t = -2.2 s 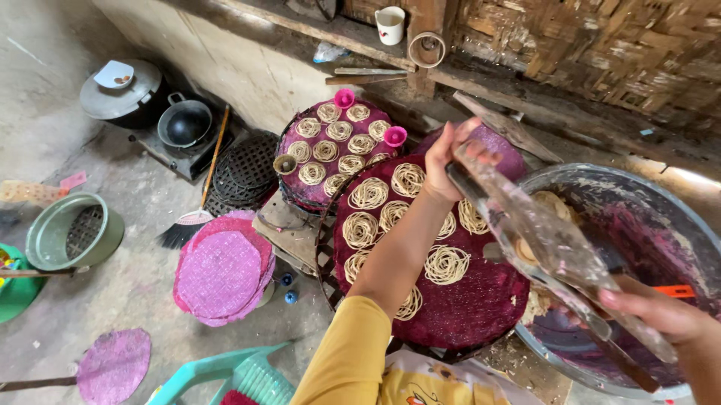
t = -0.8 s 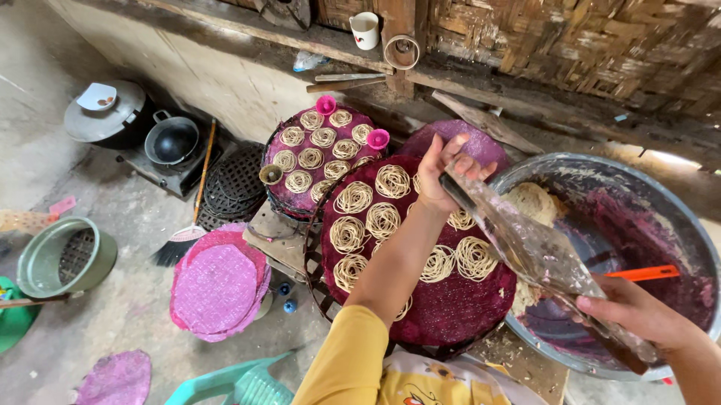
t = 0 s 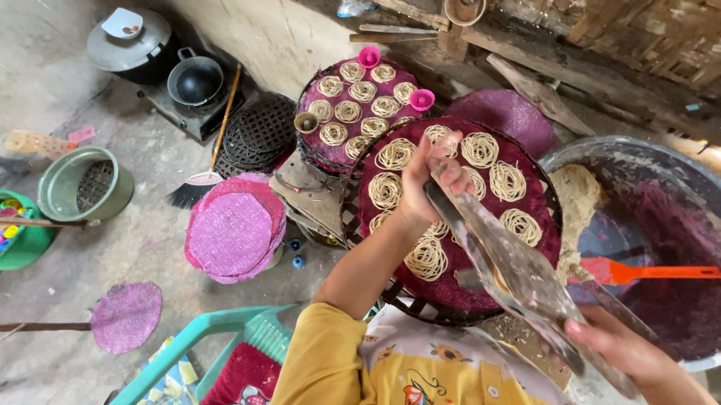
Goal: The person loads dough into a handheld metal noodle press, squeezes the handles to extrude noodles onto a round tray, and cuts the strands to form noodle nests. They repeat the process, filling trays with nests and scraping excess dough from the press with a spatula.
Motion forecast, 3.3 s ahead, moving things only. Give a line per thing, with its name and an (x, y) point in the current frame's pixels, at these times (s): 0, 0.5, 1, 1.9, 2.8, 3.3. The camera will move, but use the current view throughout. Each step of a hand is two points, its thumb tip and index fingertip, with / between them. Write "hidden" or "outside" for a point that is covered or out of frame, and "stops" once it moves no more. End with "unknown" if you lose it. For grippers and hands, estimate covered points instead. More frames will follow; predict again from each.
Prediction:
wooden noodle press half with metal cylinder: (498, 283) (509, 290) (496, 299) (559, 285) (562, 299) (558, 287)
wooden noodle press half with plunger: (524, 272) (536, 291) (523, 299) (581, 279) (586, 295) (576, 285)
left hand: (424, 140)/(459, 141) (422, 145)/(465, 145) (413, 155)/(453, 159) (479, 127)/(520, 131) (477, 132)/(516, 148) (539, 256)/(537, 257)
right hand: (576, 328)/(554, 336) (587, 357)/(581, 353) (558, 354)/(546, 343) (622, 321)/(617, 354) (625, 345)/(616, 360) (626, 351)/(613, 358)

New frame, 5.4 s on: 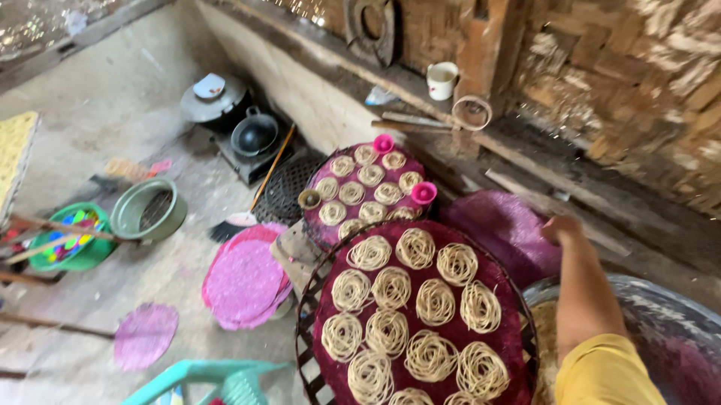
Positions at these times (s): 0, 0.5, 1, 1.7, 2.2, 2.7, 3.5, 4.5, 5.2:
wooden noodle press half with metal cylinder: hidden outside outside (180, 368) (192, 367) (170, 394) (253, 358) (255, 336) (278, 324)
wooden noodle press half with plunger: hidden outside outside (157, 366) (172, 358) (152, 389) (239, 355) (243, 325) (263, 315)
round dark purple mesh mat: (501, 231) (500, 230) (552, 188) (582, 226) (507, 270) (480, 339) (376, 359) (390, 330) (401, 327)
left hand: (157, 394)/(130, 385) outside (162, 380)/(128, 349) (191, 327)/(174, 290) (182, 318)/(178, 278) (174, 345)/(172, 306) (250, 315)/(243, 272) (268, 293)/(273, 275) (277, 292)/(288, 277)
right hand: (530, 229)/(541, 229) (518, 211)/(518, 200) (628, 170)/(605, 137) (637, 169)/(601, 138) (533, 183)/(512, 173) (450, 199)/(445, 202) (318, 256)/(319, 261) (493, 368)/(507, 378) (497, 357)/(509, 366)

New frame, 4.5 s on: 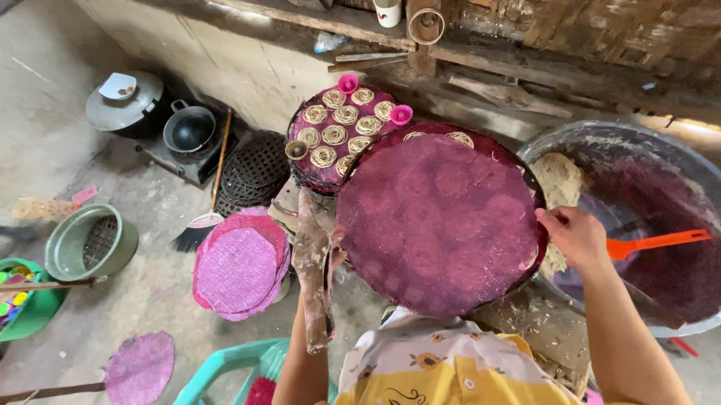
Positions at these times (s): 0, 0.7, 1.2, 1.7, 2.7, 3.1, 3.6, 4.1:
wooden noodle press half with metal cylinder: (324, 264) (340, 248) (399, 220) (524, 213) (429, 152) (416, 141) (430, 153) (543, 211)
wooden noodle press half with plunger: (310, 259) (324, 245) (411, 211) (564, 181) (577, 183) (550, 185) (562, 205) (572, 257)
round dark purple mesh mat: (437, 223) (445, 217) (435, 208) stops
long wooden-handled dough spatula: hidden hidden hidden (623, 293) (571, 251) (570, 256) (570, 262) outside
left hand: (326, 220)/(319, 209) (332, 219)/(333, 206) (402, 218)/(388, 207) (497, 213)/(498, 202) (469, 166)/(466, 135) (443, 170)/(455, 133) (462, 188)/(469, 143) (537, 239)/(549, 204)
right hand: (536, 209)/(544, 218) (533, 203)/(542, 210) (518, 211)/(511, 187) (547, 181)/(572, 142) (582, 250)/(593, 242) (602, 272)/(588, 259) (587, 269)/(582, 263) outside

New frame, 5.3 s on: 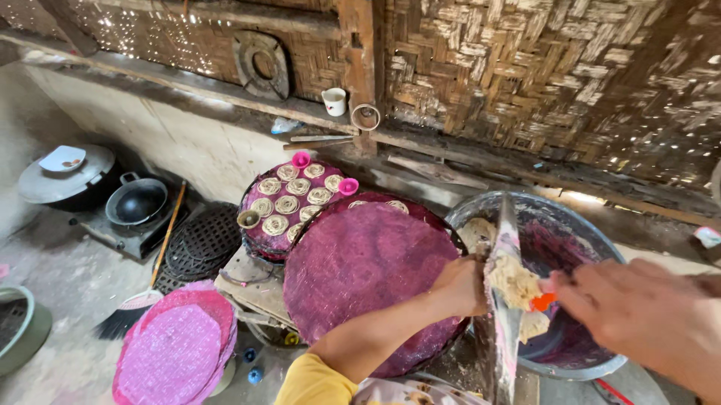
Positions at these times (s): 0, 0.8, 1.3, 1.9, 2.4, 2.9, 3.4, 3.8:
wooden noodle press half with metal cylinder: (505, 287) (467, 267) (490, 287) (502, 274) (478, 260) (479, 258) (445, 251) (355, 229)
wooden noodle press half with plunger: (530, 326) (497, 323) (516, 326) (526, 329) (508, 310) (502, 319) (486, 311) (450, 290)
long wooden-handled dough spatula: (546, 287) (569, 280) (588, 286) (519, 277) (540, 291) (537, 303) (599, 273) (509, 308)
left hand: (496, 299)/(497, 281) (469, 281)/(467, 258) (487, 300)/(486, 280) (494, 284)/(486, 262) (486, 263)/(477, 244) (486, 265)/(477, 247) (459, 244)/(467, 237) (394, 256)/(392, 236)
right hand: (593, 308)/(564, 280) (619, 301)/(615, 273) (551, 305)/(541, 282) (543, 306)/(541, 295) (557, 309)/(569, 297) (557, 319)/(568, 304) (613, 296)/(613, 287) (500, 307)/(506, 293)

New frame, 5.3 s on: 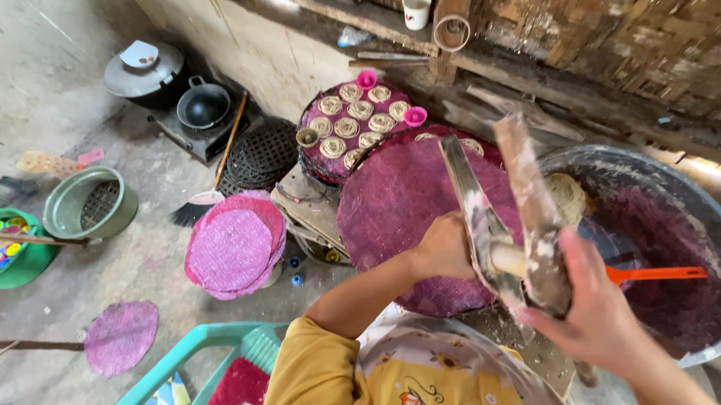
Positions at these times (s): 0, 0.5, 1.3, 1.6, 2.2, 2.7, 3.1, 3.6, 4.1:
wooden noodle press half with metal cylinder: (489, 245) (526, 300) (507, 278) (514, 287) (517, 294) (456, 265) (453, 256) (436, 254) (455, 268)
wooden noodle press half with plunger: (541, 242) (635, 278) (557, 274) (567, 290) (562, 296) (490, 254) (484, 247) (467, 250) (483, 267)
left hand: (491, 269)/(499, 236) (454, 213)/(546, 108) (430, 139)/(457, 157) (432, 155)/(453, 177) (455, 161)/(477, 178) (371, 135)/(409, 121) (350, 144)/(383, 126) (327, 144)/(361, 122) (367, 162)/(397, 150)
right hand: (531, 315)/(577, 234) (609, 362)/(567, 314) (628, 385)/(590, 338) (627, 394)/(589, 347) (626, 395)/(593, 362) (554, 317)/(525, 301) (557, 317)/(532, 300) (540, 317)/(519, 293) (554, 333)/(541, 327)

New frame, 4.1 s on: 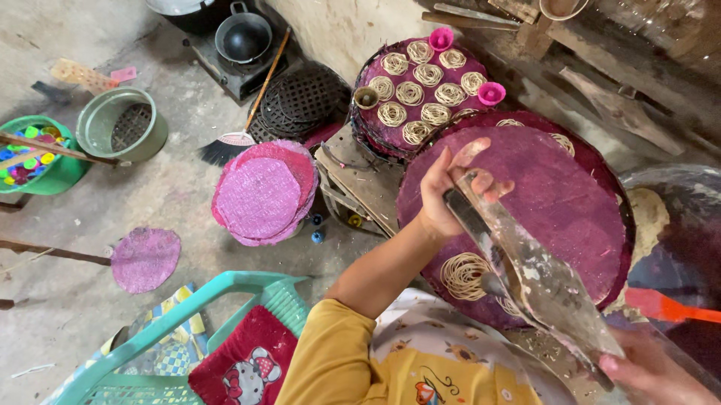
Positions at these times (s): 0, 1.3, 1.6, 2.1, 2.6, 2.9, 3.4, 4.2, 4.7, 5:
wooden noodle press half with metal cylinder: (513, 276) (468, 227) (440, 233) (479, 207) (463, 182) (447, 173) (433, 176) (510, 138) (691, 232) (718, 294)
wooden noodle press half with plunger: (546, 281) (498, 221) (471, 235) (502, 198) (481, 173) (465, 168) (451, 172) (532, 131) outside outside
left hand: (446, 145)/(487, 139) (356, 97)/(400, 75) (335, 112)/(377, 91) (375, 69)/(416, 49) (355, 67)/(385, 49) (328, 57)/(362, 31) (311, 70)/(346, 45) (492, 162)/(500, 121) (623, 238)/(626, 220) (624, 290)/(638, 279)
right hand: (601, 359)/(582, 346) (552, 278)/(551, 282) (527, 288)/(521, 285) (567, 253)/(550, 258) (533, 203)/(525, 225) (520, 206)/(515, 224) (502, 209)/(497, 221) (565, 199)/(535, 220) outside outside

